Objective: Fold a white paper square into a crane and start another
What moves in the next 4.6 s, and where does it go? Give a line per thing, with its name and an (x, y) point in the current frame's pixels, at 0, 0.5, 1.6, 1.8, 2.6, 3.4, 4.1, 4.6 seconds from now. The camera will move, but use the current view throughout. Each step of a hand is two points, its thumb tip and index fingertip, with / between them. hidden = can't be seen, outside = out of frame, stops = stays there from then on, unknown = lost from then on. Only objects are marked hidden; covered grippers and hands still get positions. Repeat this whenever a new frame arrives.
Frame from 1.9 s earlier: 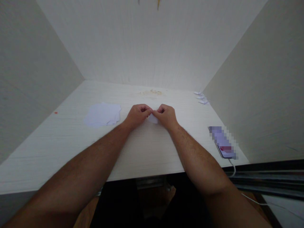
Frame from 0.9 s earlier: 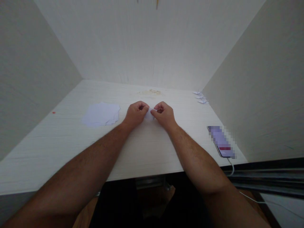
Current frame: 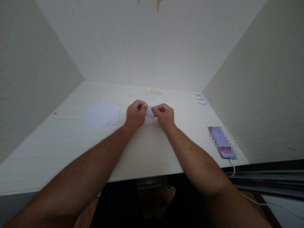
folded white paper square: (150, 111) (149, 111) (149, 112) (150, 113) (147, 117) (147, 115) (149, 113) (147, 115)
left hand: (146, 105)/(146, 108) (144, 104)/(144, 106) (144, 107)/(145, 110) (146, 108)/(147, 111) (142, 113)/(143, 115) (142, 110)/(144, 112) (144, 107)/(145, 109) (141, 107)/(143, 108)
right hand: (152, 107)/(154, 110) (151, 110)/(154, 108) (152, 114)/(152, 112) (153, 115)/(153, 114) (150, 118)/(151, 118) (150, 115)/(153, 113) (151, 110)/(155, 112) (148, 111)/(151, 114)

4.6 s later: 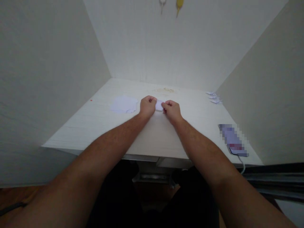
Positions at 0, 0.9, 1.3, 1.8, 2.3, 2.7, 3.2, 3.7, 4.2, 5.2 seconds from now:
folded white paper square: (159, 106) (161, 104) (155, 100) (158, 101) (158, 101) (158, 101) (159, 101) (160, 103) (161, 110) (158, 108)
left hand: (155, 99)/(156, 100) (156, 98)/(158, 100) (150, 94)/(151, 96) (155, 96)/(155, 97) stops

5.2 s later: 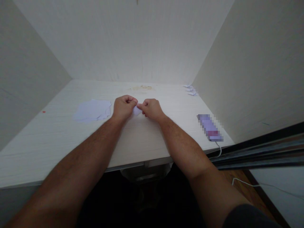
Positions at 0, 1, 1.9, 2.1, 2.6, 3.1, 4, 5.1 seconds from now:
right hand: (136, 104)/(142, 110) (139, 98)/(146, 105) (136, 103)/(141, 104) (132, 110)/(136, 100) (143, 101)/(144, 107) (143, 105)/(144, 108) (138, 106)/(137, 105) (141, 106)/(140, 105)

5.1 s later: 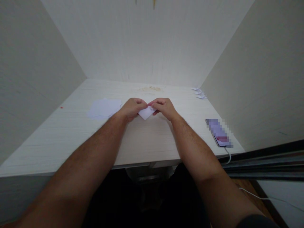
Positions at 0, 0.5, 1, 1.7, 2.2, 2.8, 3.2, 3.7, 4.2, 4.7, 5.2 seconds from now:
left hand: (149, 107)/(146, 108) (148, 107)/(145, 108) (148, 106)/(146, 107) (150, 108)/(147, 108) (150, 109)/(147, 109) (148, 105)/(145, 106) (150, 107)/(147, 106) (149, 106)/(147, 106) (150, 108)/(148, 109) (149, 107)/(146, 107) (147, 101)/(148, 102)
right hand: (151, 106)/(149, 106) (151, 107)/(151, 105) (151, 107)/(151, 104) (150, 107)/(150, 105) (151, 107)/(152, 109) (150, 105)/(151, 105) (150, 105)/(152, 107) (151, 105)/(152, 107) (151, 107)/(153, 109) (150, 105)/(159, 109) (151, 102)/(156, 106)

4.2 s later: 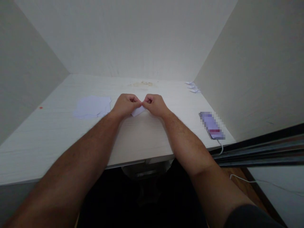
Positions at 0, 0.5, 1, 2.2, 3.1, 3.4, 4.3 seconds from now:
folded white paper square: (139, 110) (138, 109) (137, 104) (143, 104) (139, 105) stops
left hand: (142, 105)/(140, 105) (141, 103)/(137, 104) (138, 97)/(139, 98) (139, 103)/(138, 104) (137, 101)/(134, 101) (137, 100)/(134, 101) (140, 102)/(137, 103)
right hand: (143, 103)/(145, 106) (141, 101)/(151, 105) (143, 98)/(148, 102) (144, 100)/(146, 102) (143, 103)/(140, 100) stops

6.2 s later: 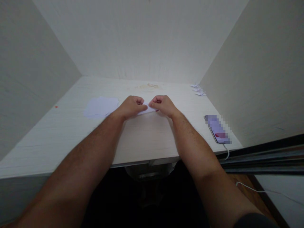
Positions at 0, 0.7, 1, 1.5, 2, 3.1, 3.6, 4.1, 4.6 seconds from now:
folded white paper square: (148, 108) (149, 112) (150, 112) (148, 111) (147, 110) (146, 104) (146, 106) (147, 100) (147, 101)
left hand: (147, 108)/(141, 108) (150, 111)/(145, 112) (150, 110)/(148, 111) (149, 108)/(145, 110) (149, 108)/(144, 108) (147, 103)/(142, 104) (145, 101)/(144, 103) (146, 100)/(144, 97) (149, 100)/(147, 98)
right hand: (148, 104)/(152, 106) (149, 105)/(150, 106) (146, 104)/(149, 105) (148, 103)/(149, 105) (148, 103)/(150, 106) (150, 99)/(152, 102) (150, 100)/(153, 103) (146, 103)/(149, 100) (145, 105)/(147, 102)

